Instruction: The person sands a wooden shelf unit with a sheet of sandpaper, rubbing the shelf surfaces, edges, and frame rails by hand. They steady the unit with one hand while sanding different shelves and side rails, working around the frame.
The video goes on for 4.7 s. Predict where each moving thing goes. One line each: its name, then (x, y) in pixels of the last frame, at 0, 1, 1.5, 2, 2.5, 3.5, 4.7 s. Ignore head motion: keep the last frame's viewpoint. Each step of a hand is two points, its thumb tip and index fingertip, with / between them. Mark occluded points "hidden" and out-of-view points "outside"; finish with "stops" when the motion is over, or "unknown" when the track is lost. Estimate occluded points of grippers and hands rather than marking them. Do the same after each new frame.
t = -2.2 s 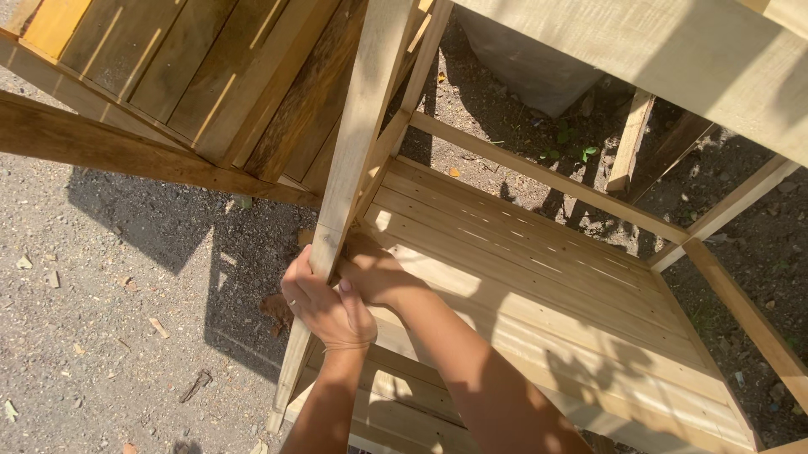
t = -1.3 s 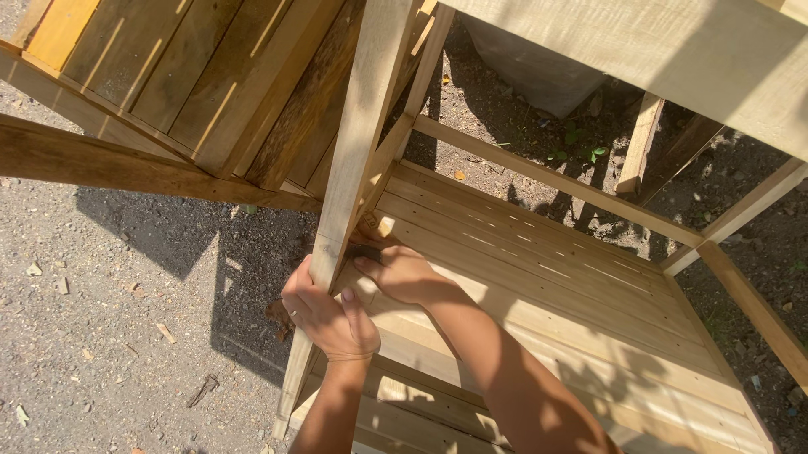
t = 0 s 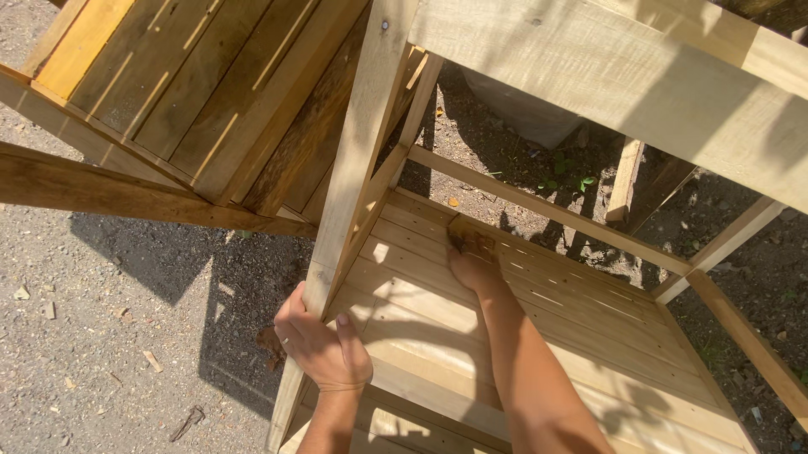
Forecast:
yellow-backed sandpaper sheet: (470, 237) (606, 322) (455, 304) (541, 307) (519, 310) (541, 338) (501, 331)
left hand: (342, 310)/(304, 286) (452, 343)/(442, 306) (478, 362)/(463, 315) (468, 366)/(470, 338) (473, 367)/(478, 336) (466, 365)/(473, 336) (461, 359)/(461, 317)
right hand: (428, 238)/(429, 219) (573, 323)/(578, 305) (456, 344)/(448, 318) (520, 329)/(518, 309) (500, 332)/(495, 307) (514, 353)/(516, 349) (497, 356)/(490, 330)

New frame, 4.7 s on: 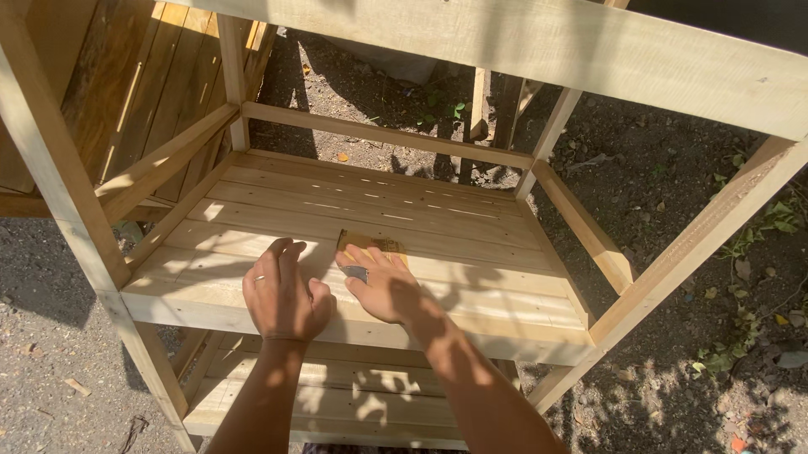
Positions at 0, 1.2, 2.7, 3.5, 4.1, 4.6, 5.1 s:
yellow-backed sandpaper sheet: (371, 253) (379, 201) (505, 211) (393, 179) (302, 168) (280, 177) (277, 183)
left hand: (312, 281)/(301, 244) (324, 216)/(316, 192) (307, 200)/(298, 190) (248, 198)/(217, 185) (253, 210)/(214, 189) (251, 198)/(210, 178) (243, 192)/(205, 176)
right hand: (367, 276)/(366, 257) (361, 216)/(363, 195) (468, 206)/(480, 196) (364, 177)/(376, 165) (265, 174)/(267, 155) (249, 187)/(247, 168) (253, 194)/(248, 181)

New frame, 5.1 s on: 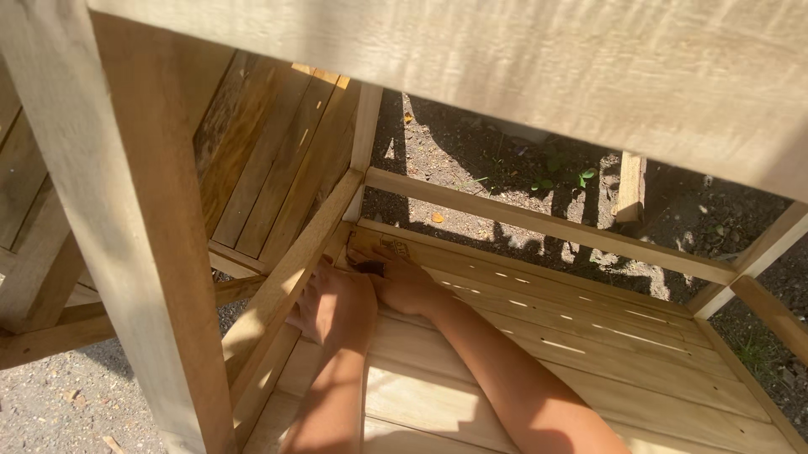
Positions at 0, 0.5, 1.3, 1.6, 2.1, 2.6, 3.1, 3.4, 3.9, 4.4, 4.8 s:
yellow-backed sandpaper sheet: (377, 253) (380, 248) (413, 270) (408, 246) (389, 244) (623, 313) (722, 394) (446, 328) (666, 416) (478, 420) (468, 395)
left hand: (345, 269)/(305, 245) (346, 274)/(305, 251) (371, 278)/(356, 253) (364, 280)/(358, 254) (366, 261)/(344, 241) (364, 258)/(336, 244) (447, 378)/(423, 333) (410, 335)/(399, 317) (465, 414)/(446, 372) (467, 418)/(461, 363) (533, 447)/(466, 370)
right hand: (351, 266)/(343, 246) (354, 275)/(348, 245) (390, 293)/(381, 261) (397, 261)/(394, 235) (383, 270)/(383, 242) (578, 309)/(576, 295) (647, 374)/(649, 345) (442, 357)/(442, 317) (615, 421)/(621, 428) outside/(540, 438) outside/(668, 436)

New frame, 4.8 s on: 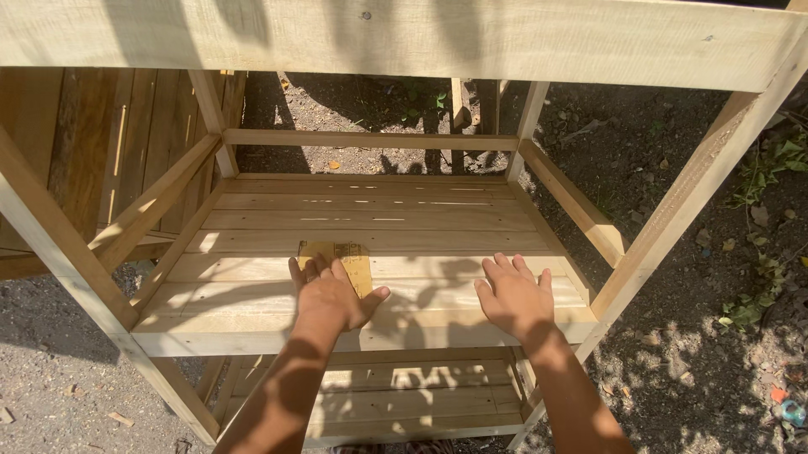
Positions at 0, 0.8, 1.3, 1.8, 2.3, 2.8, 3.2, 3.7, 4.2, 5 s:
yellow-backed sandpaper sheet: (336, 269) (449, 251) (330, 235) (310, 229) (391, 253) (382, 257) (385, 250) (392, 246) (439, 229) (459, 209)
left hand: (384, 287)/(337, 255) (463, 267)/(443, 246) (356, 247)/(339, 219) (340, 231)/(320, 210) (403, 263)/(390, 241) (388, 264)/(383, 248) (384, 261)/(383, 241) (397, 257)/(390, 233) (447, 236)/(444, 217) (470, 212)/(467, 196)
right hand: (481, 284)/(487, 261) (512, 271)/(509, 255) (515, 276)/(508, 261) (515, 279)/(509, 270) (519, 279)/(510, 277) (490, 284)/(489, 272) (436, 301)/(445, 271) (424, 263)/(436, 236) (525, 262)/(527, 248) (539, 276)/(526, 264)

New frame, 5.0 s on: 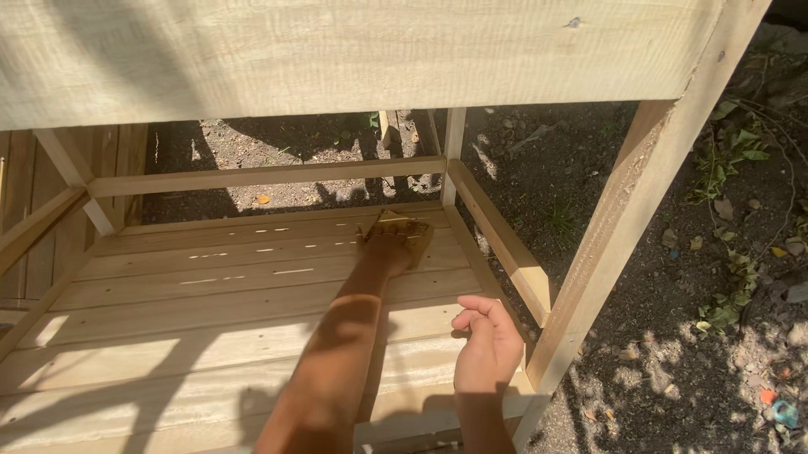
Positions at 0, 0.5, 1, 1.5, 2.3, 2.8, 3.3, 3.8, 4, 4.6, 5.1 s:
yellow-backed sandpaper sheet: (398, 236) (254, 286) (382, 332) (432, 299) (356, 333) (281, 260) (228, 275) (346, 245) (137, 285) (105, 305) (132, 279)
left hand: (409, 239)/(407, 220) (275, 298)/(276, 276) (377, 353)/(381, 316) (437, 312)/(431, 280) (363, 374)/(351, 319) (209, 319)/(205, 305) (48, 361)/outside (71, 370)/(34, 336) (56, 374)/(3, 347) (74, 372)/(16, 348) (76, 373)/(29, 353)
right hand: (477, 314)/(461, 300) (465, 298)/(454, 285) (483, 300)/(470, 273) (573, 327)/(548, 296) (414, 316)/(410, 290) (298, 273)/(304, 262) (196, 311)/(215, 293) (310, 268)/(327, 249) (132, 320)/(157, 307) (108, 349)/(125, 337) (109, 316)/(122, 300)

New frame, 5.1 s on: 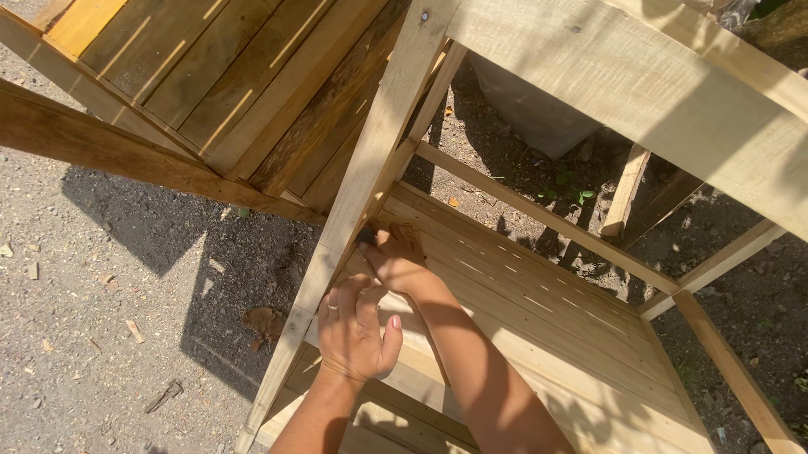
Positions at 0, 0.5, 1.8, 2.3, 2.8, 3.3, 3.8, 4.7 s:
yellow-backed sandpaper sheet: (391, 241) (377, 227) (433, 243) (550, 315) (629, 422) (390, 314) (330, 271) (382, 317)
left hand: (394, 317)/(381, 286) (393, 316)/(382, 285) (393, 311)/(382, 263) (392, 303)/(381, 265) (359, 305)/(348, 273) (291, 287)/(305, 275) (291, 288)/(303, 278) (291, 360)/(286, 330)
right hand: (368, 261)/(368, 248) (347, 250)/(350, 244) (405, 261)/(401, 243) (516, 311)/(526, 292) (592, 415)/(591, 401) (378, 357)/(347, 332) (331, 330)/(303, 294) (368, 354)/(345, 321)

